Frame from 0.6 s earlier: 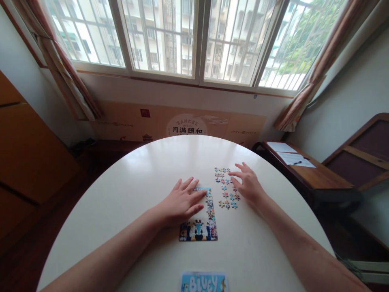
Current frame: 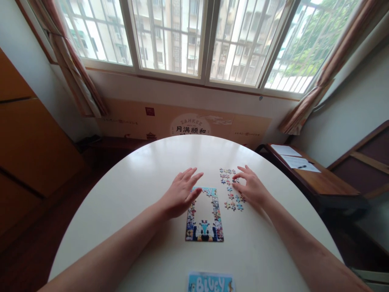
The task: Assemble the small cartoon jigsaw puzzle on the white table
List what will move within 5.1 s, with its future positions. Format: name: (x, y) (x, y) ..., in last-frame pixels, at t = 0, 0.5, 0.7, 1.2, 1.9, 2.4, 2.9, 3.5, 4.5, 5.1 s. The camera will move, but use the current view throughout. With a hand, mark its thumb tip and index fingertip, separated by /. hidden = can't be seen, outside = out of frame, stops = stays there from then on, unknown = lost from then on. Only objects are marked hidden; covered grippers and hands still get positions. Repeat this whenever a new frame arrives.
pale multicolored jigsaw piece: (233, 181) (222, 186) (214, 194) (210, 196) (197, 190) (204, 195) (204, 197) (204, 195) stops
left hand: (201, 189)/(203, 174) (200, 189)/(204, 186) (207, 199)/(209, 194) (207, 196)/(208, 197) (197, 187)/(198, 190) (197, 191)/(200, 193) (200, 196)/(203, 197) (200, 195)/(203, 197) (199, 189)/(203, 188) (200, 193)/(203, 193)
right hand: (233, 183)/(233, 181) (223, 189)/(220, 187) (213, 198)/(211, 190) (212, 195)/(210, 186) (219, 192)/(211, 190) (213, 196)/(208, 197) (207, 201)/(205, 199) (208, 195)/(206, 199) (212, 194)/(208, 197) (211, 195)/(206, 196)

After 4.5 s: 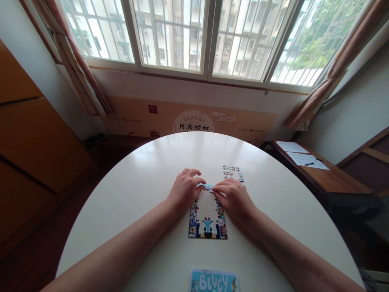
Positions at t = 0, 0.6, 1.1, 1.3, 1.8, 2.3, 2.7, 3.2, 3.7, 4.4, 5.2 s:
left hand: (202, 185)/(206, 185) (203, 190)/(206, 190) (204, 190)/(206, 191) (204, 189)/(205, 190) (203, 189)/(204, 187) (197, 188)/(203, 183) (209, 204)/(209, 188) (207, 199)/(208, 183) (198, 189)/(195, 175) (197, 188)/(194, 175) (195, 181)/(192, 170)
right hand: (215, 191)/(211, 194) (214, 191)/(209, 193) (213, 193)/(209, 195) (214, 193)/(208, 195) (213, 193)/(209, 194) (233, 180)/(225, 175) (261, 167)/(254, 162) (251, 175)/(241, 174) (252, 175)/(241, 174) (244, 180)/(234, 180) (237, 187)/(233, 186)

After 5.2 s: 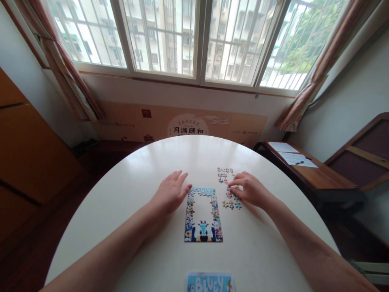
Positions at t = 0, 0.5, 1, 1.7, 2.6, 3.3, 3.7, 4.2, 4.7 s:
pink and blue jigsaw piece: (229, 188) (230, 187) (231, 187) (233, 187) (195, 192) (195, 196) (194, 197) (195, 195) hidden
left hand: (190, 185)/(187, 174) (190, 181)/(189, 173) (189, 181)/(188, 173) (188, 180)/(189, 173) (191, 193)/(193, 192) (191, 194)/(193, 192) (191, 194)/(193, 192) (195, 192)/(199, 190) (197, 193)/(199, 193)
right hand: (231, 189)/(227, 188) (231, 189)/(228, 189) (231, 189)/(229, 188) (231, 190)/(234, 189) (197, 193)/(198, 190) (197, 194)/(202, 190) (227, 167)/(232, 172) (252, 169)/(251, 171) (254, 170)/(259, 181)

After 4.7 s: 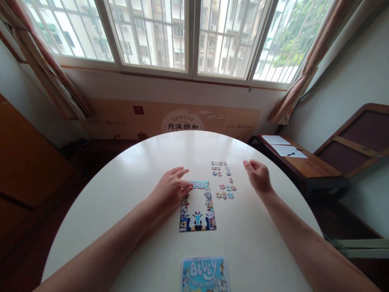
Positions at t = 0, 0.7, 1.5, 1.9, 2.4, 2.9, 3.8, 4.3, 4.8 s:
dark patterned jigsaw piece: (228, 188) (228, 188) (228, 188) (228, 188) (228, 188) (228, 188) (217, 184) (201, 188) (193, 183)
left hand: (191, 187)/(193, 187) (189, 189)/(192, 188) (190, 188)/(193, 183) (185, 177)/(188, 180) (176, 168)/(180, 174) (177, 169)/(181, 171) (193, 183)/(194, 184) (196, 189)/(197, 193) (191, 185)/(191, 188)
right hand: (245, 162)/(250, 172) (238, 173)/(249, 178) (245, 168)/(241, 159) (243, 167)/(236, 161) (231, 177)/(226, 175) (230, 189)/(225, 186) (218, 182)/(222, 184) (202, 189)/(205, 191) (195, 182)/(198, 182)

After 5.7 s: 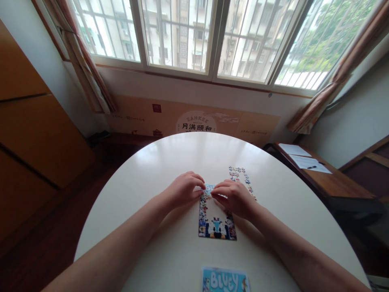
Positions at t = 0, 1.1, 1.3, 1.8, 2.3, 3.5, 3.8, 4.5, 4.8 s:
left hand: (203, 193)/(206, 193) (203, 193)/(208, 198) (203, 193)/(207, 197) (202, 192)/(210, 197) (206, 193)/(210, 195) (199, 188)/(213, 193) (199, 190)/(212, 194) (205, 185)/(213, 174) (205, 185)/(212, 175)
right hand: (214, 195)/(210, 198) (231, 182)/(220, 182) (239, 182)/(229, 183) (261, 175)/(253, 175) (271, 173)/(265, 169) (258, 175)/(250, 172) (257, 196)/(253, 195) (258, 209)/(254, 207) (261, 215)/(260, 215)

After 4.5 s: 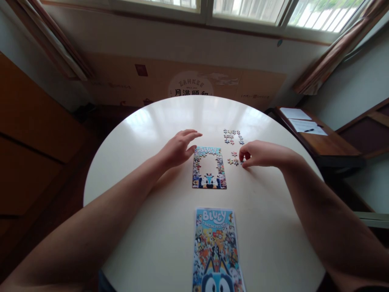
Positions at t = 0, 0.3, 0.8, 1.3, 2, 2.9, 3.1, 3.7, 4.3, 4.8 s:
blue jigsaw piece: (243, 162) (244, 166) (223, 154) (211, 150) (211, 151) (207, 154) (205, 154) (204, 154) (206, 154) (208, 151)
left hand: (195, 147)/(203, 136) (195, 147)/(203, 137) (195, 148)/(201, 145) (209, 155)/(209, 155) (207, 152)/(209, 152) (204, 152)/(207, 153) (200, 149)/(204, 151) (199, 153)/(204, 156) (200, 154)/(207, 152) (202, 156)/(207, 156)
right hand: (246, 165)/(243, 164) (248, 170)/(247, 169) (225, 158)/(222, 157) (210, 147)/(210, 144) (211, 150)/(212, 146) (211, 156)/(207, 156) (212, 156)/(207, 157) (209, 156)/(205, 159) (248, 125)/(241, 123) (248, 137)/(240, 136)

